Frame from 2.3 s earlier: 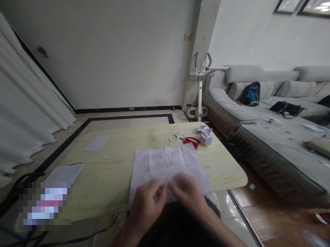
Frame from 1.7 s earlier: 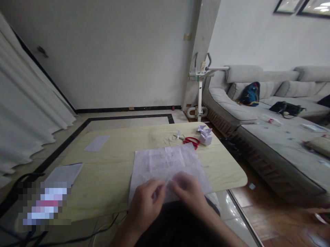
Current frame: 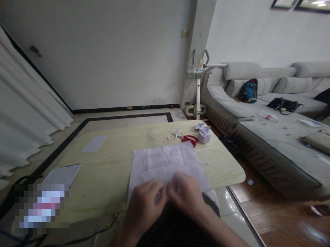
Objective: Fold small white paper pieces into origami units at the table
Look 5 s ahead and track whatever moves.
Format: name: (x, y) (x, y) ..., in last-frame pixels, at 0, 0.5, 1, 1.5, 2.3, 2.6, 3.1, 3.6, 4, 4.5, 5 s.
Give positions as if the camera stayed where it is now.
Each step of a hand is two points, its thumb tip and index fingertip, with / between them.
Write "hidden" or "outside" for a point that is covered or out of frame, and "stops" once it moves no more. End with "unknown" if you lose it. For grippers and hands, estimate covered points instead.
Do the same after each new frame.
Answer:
left hand: (162, 187)/(164, 193) (162, 189)/(165, 189) (164, 184)/(166, 189) (163, 186)/(167, 187) (166, 184)/(166, 195) (163, 182)/(164, 193) (167, 184)/(166, 197) (167, 184)/(168, 187) (161, 179)/(164, 189) (165, 186)/(168, 192) (165, 188)/(170, 189)
right hand: (171, 185)/(175, 190) (170, 185)/(176, 191) (170, 185)/(170, 189) (171, 186)/(171, 189) (168, 181)/(171, 185) (169, 180)/(171, 183) (171, 177)/(176, 185) (172, 174)/(174, 181) (169, 186)/(163, 181) (170, 181)/(170, 185) (168, 183)/(170, 188)

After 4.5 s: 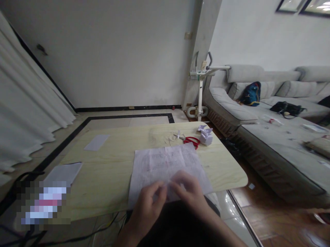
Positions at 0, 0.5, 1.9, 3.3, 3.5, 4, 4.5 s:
left hand: (166, 187)/(169, 194) (166, 189)/(171, 191) (161, 180)/(161, 177) (162, 184)/(166, 180) (165, 188)/(168, 181) (162, 186)/(167, 181) (163, 186)/(168, 178)
right hand: (171, 182)/(172, 187) (170, 185)/(171, 189) (170, 189)/(170, 187) (175, 188)/(170, 173) (174, 187)/(168, 180) (172, 186)/(169, 185) (174, 187)/(173, 188)

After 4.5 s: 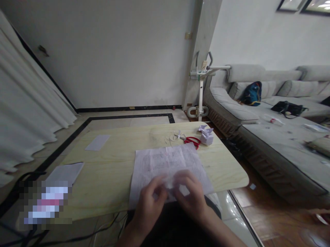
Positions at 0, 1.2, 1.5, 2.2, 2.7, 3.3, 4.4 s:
small white folded paper piece: (169, 184) (176, 193) (178, 196) (179, 194) (180, 195) (171, 188) (173, 184)
left hand: (164, 186)/(169, 178) (170, 194)/(173, 186) (173, 193)/(175, 190) (172, 190)/(174, 191) (172, 190)/(173, 196) (163, 183)/(162, 192) (166, 183)/(169, 190)

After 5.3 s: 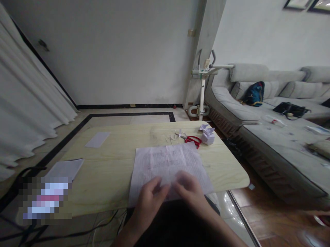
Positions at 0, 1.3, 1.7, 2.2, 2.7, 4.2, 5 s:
small white folded paper piece: (168, 183) (172, 189) (167, 182) (168, 185) (171, 187) stops
left hand: (167, 183)/(164, 191) (173, 191)/(175, 200) (168, 183)/(167, 194) (164, 183)/(165, 190) (165, 184)/(165, 182) (163, 183)/(164, 191) (163, 186)/(164, 189)
right hand: (172, 182)/(176, 186) (174, 179)/(178, 186) (175, 182)/(173, 175) (171, 189)/(170, 183) (176, 182)/(176, 186) (175, 185)/(176, 186) (176, 183)/(176, 183)

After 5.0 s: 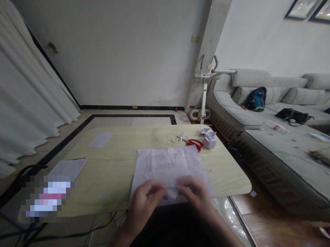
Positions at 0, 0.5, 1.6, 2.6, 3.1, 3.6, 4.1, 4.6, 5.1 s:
small white folded paper piece: (172, 192) (170, 191) (166, 187) (167, 192) (170, 193) (171, 195) (172, 193) (166, 190) (167, 190)
left hand: (165, 188)/(165, 192) (164, 189)/(166, 192) (168, 190)/(167, 184) (171, 194)/(172, 188) (161, 195)/(172, 189) (162, 195)/(174, 189) (165, 194)/(175, 189) (167, 189)/(166, 182) (164, 185)/(166, 197)
right hand: (177, 186)/(177, 187) (177, 187)/(178, 189) (175, 187)/(174, 189) (177, 190)/(176, 195) (177, 188)/(179, 193) (176, 190)/(178, 194) (177, 187)/(180, 193) (172, 187)/(172, 190) (171, 186)/(173, 191)

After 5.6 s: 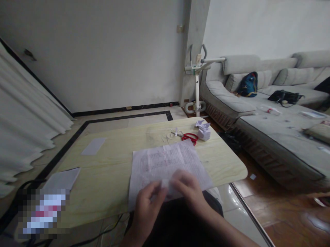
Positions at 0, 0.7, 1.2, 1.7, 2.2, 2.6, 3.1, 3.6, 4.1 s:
small white folded paper piece: (167, 185) (168, 187) (167, 195) (170, 196) (168, 195) (167, 194) (163, 191) (164, 186) (166, 183)
left hand: (166, 186)/(166, 191) (166, 185)/(169, 188) (170, 194)/(174, 199) (172, 193)/(175, 196) (172, 193)/(175, 195) (172, 190)/(172, 198) (169, 189)/(170, 192) (169, 187)/(168, 196) (168, 185)/(167, 198)
right hand: (171, 180)/(177, 188) (176, 180)/(174, 178) (172, 186)/(172, 191) (173, 192)/(174, 197) (174, 192)/(175, 197) (173, 188)/(176, 193) (168, 185)/(171, 190) (169, 183)/(172, 188) (170, 178)/(176, 186)

